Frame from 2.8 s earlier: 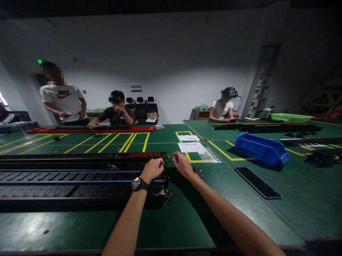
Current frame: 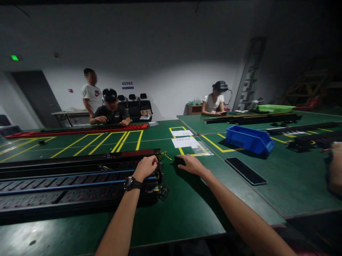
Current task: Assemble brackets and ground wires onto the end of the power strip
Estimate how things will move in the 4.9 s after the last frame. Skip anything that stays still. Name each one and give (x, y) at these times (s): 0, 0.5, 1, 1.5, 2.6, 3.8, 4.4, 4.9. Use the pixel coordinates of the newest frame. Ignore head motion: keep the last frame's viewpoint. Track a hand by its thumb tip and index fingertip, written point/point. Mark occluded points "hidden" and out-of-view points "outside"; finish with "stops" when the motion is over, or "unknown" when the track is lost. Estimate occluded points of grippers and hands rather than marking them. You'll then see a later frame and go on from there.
black end bracket: (180, 161) (179, 157) (176, 156) (170, 152) (167, 152) stops
right hand: (179, 165)/(177, 157) (181, 157)/(180, 154) (178, 158)/(178, 155) (175, 153)/(173, 149) (169, 153)/(168, 151) (164, 154)/(166, 150) (164, 155)/(165, 151) (165, 156)/(165, 154)

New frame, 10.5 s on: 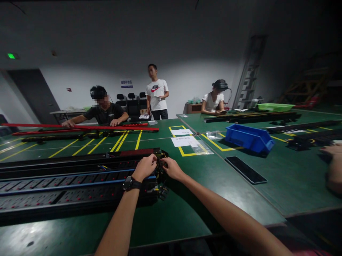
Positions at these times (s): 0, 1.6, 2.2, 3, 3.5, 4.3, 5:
black end bracket: (162, 168) (160, 176) (160, 176) (166, 174) stops
left hand: (155, 162)/(158, 160) (154, 163)/(157, 162) (153, 162)/(157, 160) (156, 172)/(158, 171) stops

